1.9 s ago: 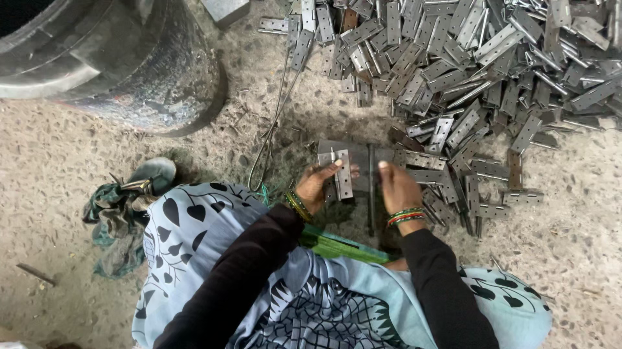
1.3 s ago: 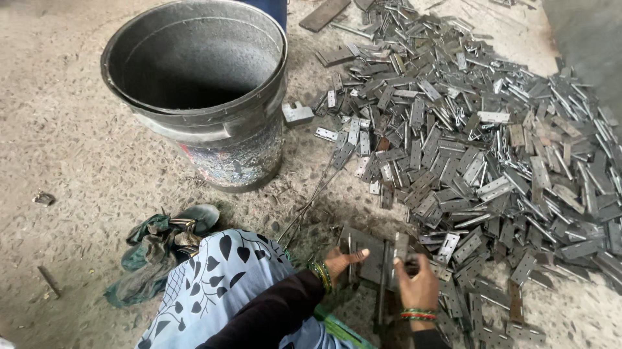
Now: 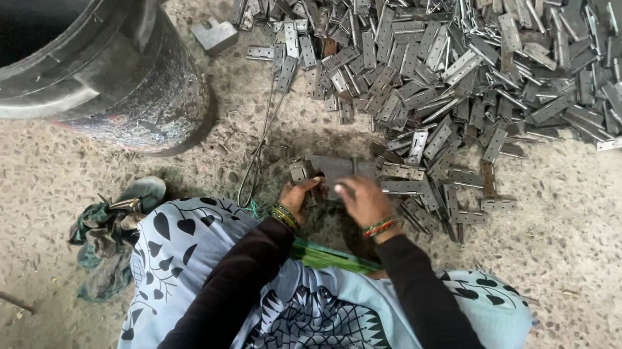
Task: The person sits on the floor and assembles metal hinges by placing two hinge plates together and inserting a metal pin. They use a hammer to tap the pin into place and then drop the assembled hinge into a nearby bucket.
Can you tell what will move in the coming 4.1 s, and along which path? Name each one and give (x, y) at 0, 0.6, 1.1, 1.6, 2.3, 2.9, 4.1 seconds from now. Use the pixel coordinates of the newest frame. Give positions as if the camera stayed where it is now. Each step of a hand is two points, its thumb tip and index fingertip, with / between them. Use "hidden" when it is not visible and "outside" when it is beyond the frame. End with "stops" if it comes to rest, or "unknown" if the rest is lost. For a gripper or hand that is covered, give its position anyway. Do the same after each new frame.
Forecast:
stack of metal hinges: (303, 176) (298, 173) (292, 170) (309, 176) (309, 173) (302, 172) (308, 172)
metal hinge: (400, 187) (389, 165) (345, 173) (325, 183) hidden hidden hidden
metal hinge: hidden hidden (399, 194) (399, 194) (399, 194) (411, 158) hidden
left hand: (317, 178)/(321, 179) (310, 172)/(305, 176) (307, 172)/(286, 184) (326, 178)/(316, 179) (321, 178)/(321, 171) (315, 175)/(313, 170) (325, 177)/(322, 175)
right hand: (341, 192)/(341, 183) (393, 157)/(393, 150) (350, 190)/(351, 186) (337, 195)/(343, 193) (359, 188)/(366, 177) (405, 166)/(421, 149) (405, 171)/(422, 166)

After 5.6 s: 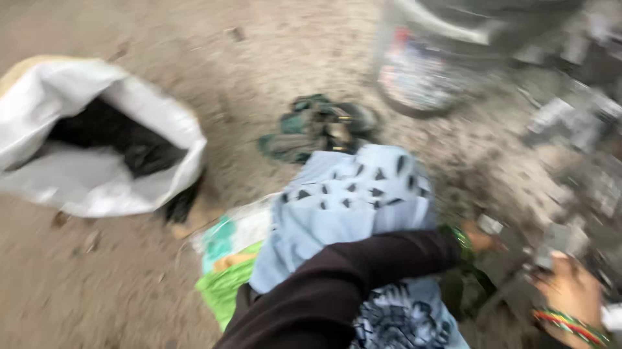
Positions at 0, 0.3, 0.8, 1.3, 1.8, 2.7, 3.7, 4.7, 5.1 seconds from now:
stack of metal hinges: (494, 231) (486, 230) (473, 230) (497, 267) (499, 268) (506, 271) (520, 272) (516, 272) (508, 272)
metal hinge: (554, 246) (327, 143) hidden hidden hidden hidden hidden hidden hidden
metal hinge: hidden hidden hidden outside outside (580, 335) (531, 294) hidden hidden
left hand: (475, 252)/(484, 235) (395, 236)/(399, 225) (474, 245)/(461, 245) (510, 287)/(506, 279) (512, 286)/(509, 280) (517, 286)/(509, 282) (542, 290)/(531, 282) (531, 280)/(524, 275) (527, 277)/(519, 271)
right hand: (561, 253)/(547, 258) (350, 157)/(352, 132) (494, 247)/(509, 224) outside outside (577, 347)/(562, 340) (536, 310)/(529, 305) outside outside

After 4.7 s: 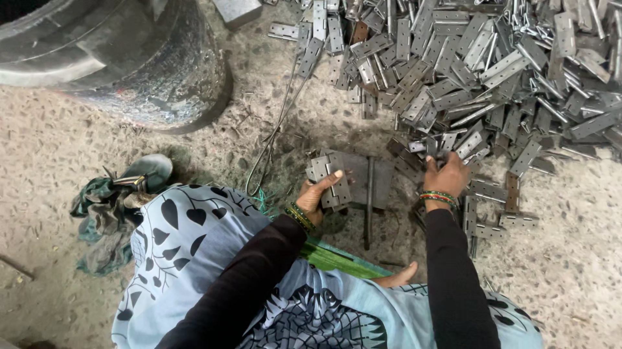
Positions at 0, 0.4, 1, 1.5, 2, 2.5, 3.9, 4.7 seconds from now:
stack of metal hinges: (328, 178) (325, 183) (322, 182) (314, 181) (319, 183) (320, 183) (322, 174) (342, 177)
metal rod hammer: (369, 202) (369, 202) (369, 202) (369, 202) (369, 202) (369, 202) (347, 219) (318, 249)
metal hinge: (436, 151) (430, 149) (389, 174) (339, 181) (340, 181) (339, 180) hidden hidden
left hand: (337, 177)/(337, 172) (334, 176)/(333, 172) (333, 178)/(330, 174) (333, 180)/(331, 173) (338, 184)/(334, 175) (335, 179)/(332, 173) (338, 181)/(334, 169) (351, 193)/(353, 167)
right hand: (426, 161)/(443, 159) (424, 163)/(442, 140) (383, 185)/(399, 175) (338, 201)/(348, 179) (339, 210)/(358, 187) (342, 201)/(355, 183) (361, 192)/(374, 193) (374, 210)/(380, 202)

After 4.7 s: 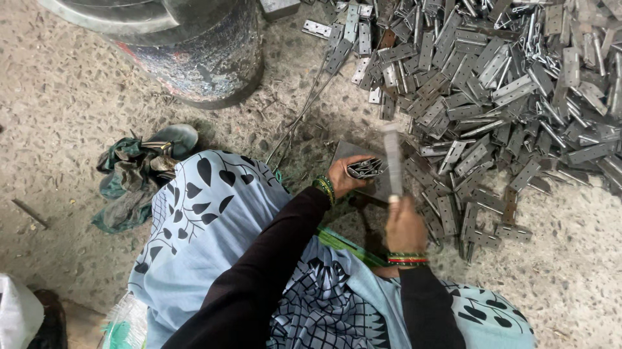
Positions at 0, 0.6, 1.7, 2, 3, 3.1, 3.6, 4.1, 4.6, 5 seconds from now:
stack of metal hinges: (363, 169) (366, 174) (359, 157) (342, 138) hidden hidden hidden hidden hidden hidden
metal rod hammer: (394, 169) (380, 177) (423, 176) (406, 219) (354, 282) (354, 282) hidden hidden hidden hidden
stack of metal hinges: hidden hidden hidden hidden hidden hidden (498, 170) (375, 178) (369, 179) (363, 170)
left hand: (369, 185)/(375, 161) (370, 187)/(377, 163) (368, 173)/(366, 155) (338, 136)/(341, 127) outside (303, 73)/(294, 38) (367, 193)/(368, 184) (365, 179)/(364, 187) (369, 173)/(368, 174) (364, 166)/(363, 166)
right hand: (397, 195)/(401, 191) (389, 198)/(395, 204) (405, 198)/(402, 208) (393, 213)/(405, 218) (473, 229)/(496, 221) (468, 228)/(491, 219) (487, 186)/(506, 172) (380, 202)/(391, 174) (384, 180)/(381, 182) (429, 167)/(438, 155)

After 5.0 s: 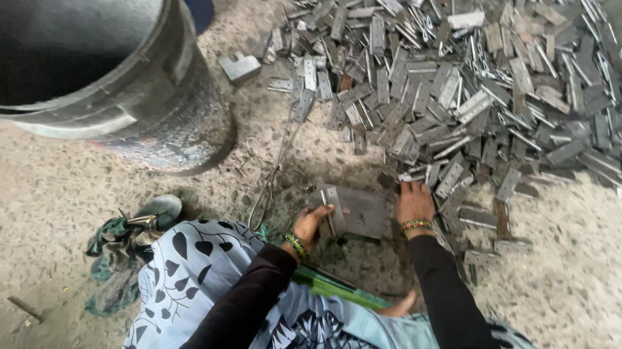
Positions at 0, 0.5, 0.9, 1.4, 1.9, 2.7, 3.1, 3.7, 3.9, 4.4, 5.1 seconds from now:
metal rod hammer: hidden hidden hidden hidden hidden (326, 245) (315, 261) (387, 233) (386, 242) stops
stack of metal hinges: (331, 209) (324, 211) (322, 212) (321, 212) (313, 205) (305, 205) (304, 202) (306, 202) (308, 202) (322, 213) (326, 210)
metal hinge: (408, 179) (416, 162) (354, 217) (339, 219) (336, 207) hidden hidden hidden hidden hidden hidden
left hand: (330, 206)/(332, 205) (332, 210)/(331, 208) (342, 216)/(329, 211) (337, 218)/(318, 220) (324, 201)/(328, 198) (310, 195)/(314, 198) (314, 196)/(318, 198) (313, 194)/(317, 199) (318, 198)/(321, 200) (335, 210)/(332, 209) (335, 209)/(339, 212)
right hand: (397, 195)/(403, 182) (425, 183)/(430, 169) (357, 225)/(365, 213) (349, 225)/(347, 220) (349, 214)/(351, 210) (352, 246)/(363, 235) (339, 266)/(341, 251) (386, 247)/(402, 242) (401, 239)/(417, 237) (431, 236)/(442, 228) (400, 202)/(406, 193)

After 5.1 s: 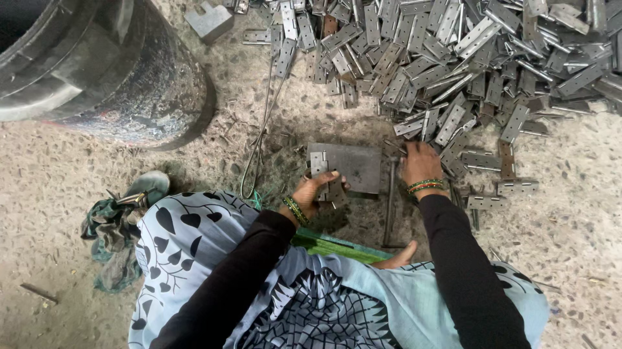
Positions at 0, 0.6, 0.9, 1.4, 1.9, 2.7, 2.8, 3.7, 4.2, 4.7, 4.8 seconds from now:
metal hinge: (400, 147) (398, 142) (381, 143) (339, 166) hidden hidden hidden hidden hidden hidden hidden
metal hinge: hidden hidden (426, 203) (426, 203) (423, 197) (355, 176) (357, 176) hidden hidden hidden hidden
metal hinge: hidden (426, 180) (426, 180) (426, 180) (426, 180) (426, 180) (426, 180) (417, 174) (367, 165) stops
left hand: (334, 173)/(338, 175) (331, 168)/(332, 169) (333, 168)/(335, 169) (335, 167)/(331, 166) (335, 168)/(338, 169) (333, 176)/(316, 180) (336, 177)/(322, 181) (332, 165)/(337, 164) (332, 165)/(336, 166) stops
right hand: (404, 157)/(410, 146) (400, 156)/(407, 142) (388, 160)/(385, 168) (343, 180)/(349, 178) (435, 201)/(451, 194) (363, 190)/(368, 167) (365, 188)/(372, 170) (415, 185)/(434, 167) (374, 176)/(375, 151) (369, 179)/(383, 165) (378, 173)/(386, 168)

